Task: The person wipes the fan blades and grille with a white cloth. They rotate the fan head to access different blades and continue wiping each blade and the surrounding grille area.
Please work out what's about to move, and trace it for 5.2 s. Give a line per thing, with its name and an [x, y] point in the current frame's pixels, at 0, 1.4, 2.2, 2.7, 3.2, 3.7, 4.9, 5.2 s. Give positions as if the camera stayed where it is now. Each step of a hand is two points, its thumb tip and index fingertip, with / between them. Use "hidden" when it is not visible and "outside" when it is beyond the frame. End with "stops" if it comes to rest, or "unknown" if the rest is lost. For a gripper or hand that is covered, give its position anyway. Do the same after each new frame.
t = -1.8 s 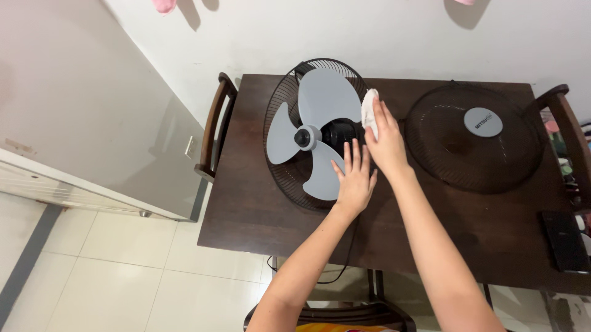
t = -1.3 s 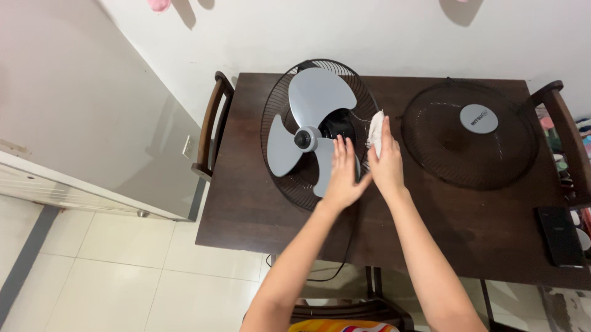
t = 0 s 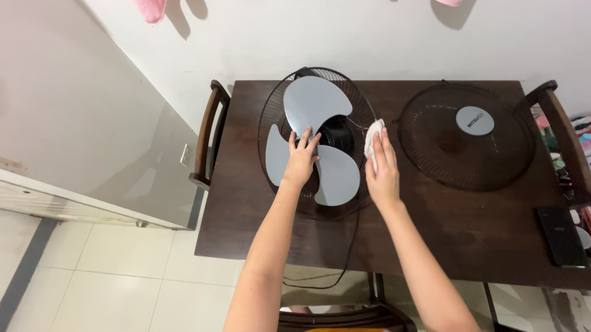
white cloth: [374, 139] [377, 182] [388, 145] [380, 133] [383, 136] [386, 137] [393, 166] [386, 192]
black electric fan with gray blades: [318, 143] [321, 146] [324, 147] [324, 149] [324, 148] [326, 149] [329, 146] [330, 147]
left hand: [316, 158]/[320, 134] [322, 150]/[316, 135] [326, 153]/[318, 138] [324, 147]/[311, 138] [324, 145]/[310, 139] [327, 146]/[310, 141] [334, 154]/[310, 143] [334, 154]/[310, 144]
right hand: [370, 157]/[376, 133] [362, 190]/[388, 170] [387, 157]/[392, 128] [385, 145]/[384, 113] [383, 141]/[388, 121] [386, 145]/[393, 122] [387, 173]/[407, 154] [375, 199]/[405, 186]

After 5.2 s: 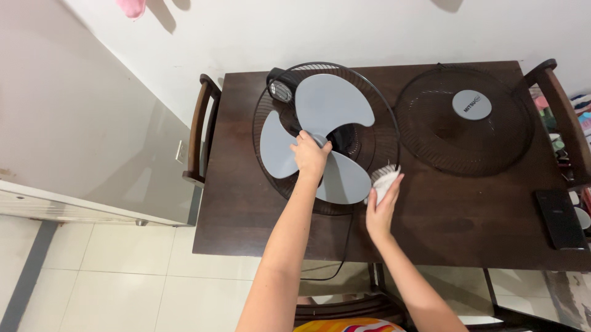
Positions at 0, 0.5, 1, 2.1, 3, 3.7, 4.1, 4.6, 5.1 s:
white cloth: [384, 183] [386, 171] [392, 128] [388, 132] [380, 194] [385, 179] [382, 207] [378, 144] [366, 161]
right hand: [373, 190]/[403, 175] [385, 176]/[403, 159] [390, 125]/[395, 108] [388, 134]/[399, 113] [371, 195]/[400, 178] [381, 177]/[394, 168] [388, 189]/[399, 182] [369, 164]/[365, 151] [367, 175]/[354, 159]

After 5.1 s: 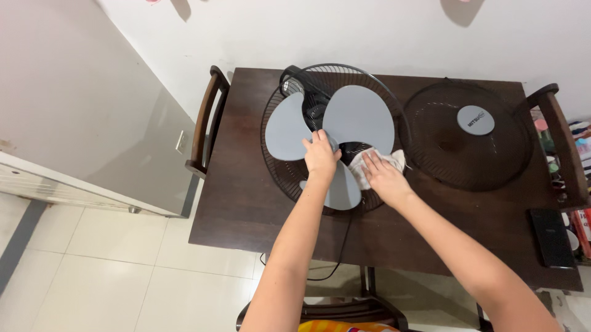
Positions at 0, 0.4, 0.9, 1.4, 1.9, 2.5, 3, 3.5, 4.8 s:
white cloth: [375, 165] [358, 149] [378, 178] [363, 111] [365, 131] [353, 124] [365, 120] [368, 134] [374, 127]
right hand: [375, 179]/[363, 162] [362, 179]/[346, 155] [381, 192]/[380, 185] [374, 135]/[359, 112] [366, 150]/[358, 123] [338, 149]/[338, 119] [378, 136]/[367, 115] [354, 161]/[356, 127] [371, 142]/[353, 123]

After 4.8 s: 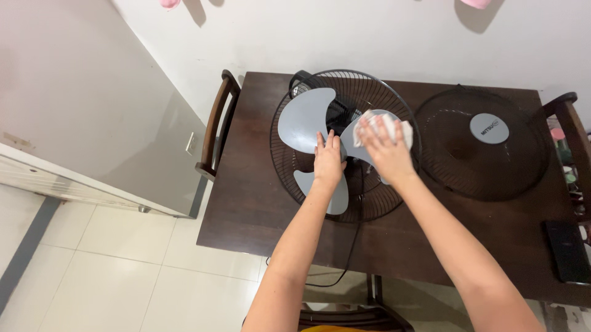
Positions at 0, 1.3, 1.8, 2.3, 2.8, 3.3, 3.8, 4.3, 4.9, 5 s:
white cloth: [381, 132] [391, 127] [374, 154] [389, 148] [371, 150] [387, 160] [379, 141] [385, 156] [378, 133] [373, 141]
right hand: [377, 147]/[360, 128] [393, 145]/[377, 122] [368, 172]/[354, 152] [396, 167]/[377, 149] [364, 171]/[352, 148] [391, 178]/[376, 158] [359, 161]/[358, 133] [382, 176]/[367, 154] [368, 149]/[359, 127] [365, 158]/[354, 136]

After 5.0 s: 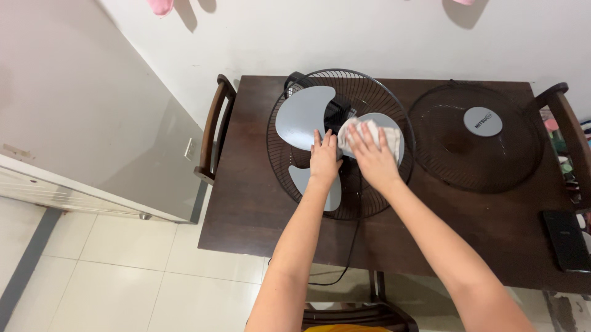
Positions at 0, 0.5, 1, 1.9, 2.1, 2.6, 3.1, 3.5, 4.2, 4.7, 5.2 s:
white cloth: [368, 138] [384, 141] [374, 109] [374, 107] [367, 109] [370, 133] [375, 118] [371, 144] [379, 139] [370, 143] [387, 144]
left hand: [339, 164]/[334, 138] [343, 161]/[330, 135] [345, 158]/[327, 133] [346, 155]/[329, 121] [347, 154]/[328, 121] [346, 153]/[325, 121] [346, 142]/[312, 125] [342, 140]/[310, 128] [355, 158]/[330, 125] [342, 146]/[325, 129] [340, 144]/[320, 134]
right hand: [361, 155]/[350, 133] [386, 161]/[373, 139] [366, 125]/[362, 103] [377, 125]/[368, 103] [358, 123]/[352, 100] [371, 148]/[353, 131] [382, 135]/[371, 115] [377, 161]/[363, 144] [371, 157]/[368, 132] [361, 156]/[347, 136] [388, 162]/[370, 140]

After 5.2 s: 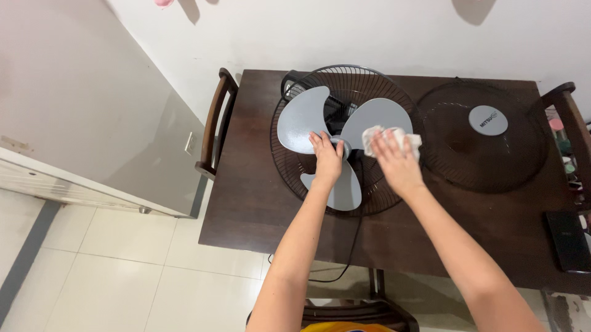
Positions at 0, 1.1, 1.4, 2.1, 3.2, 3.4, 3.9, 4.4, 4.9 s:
white cloth: [390, 142] [381, 132] [381, 107] [374, 142] [359, 128] [369, 109] [386, 118] [372, 148] [391, 125]
right hand: [390, 160]/[373, 138] [376, 148]/[365, 125] [379, 122]/[369, 100] [372, 157]/[356, 137] [355, 144]/[341, 122] [367, 126]/[352, 103] [386, 139]/[379, 112] [365, 163]/[351, 141] [389, 142]/[380, 119]

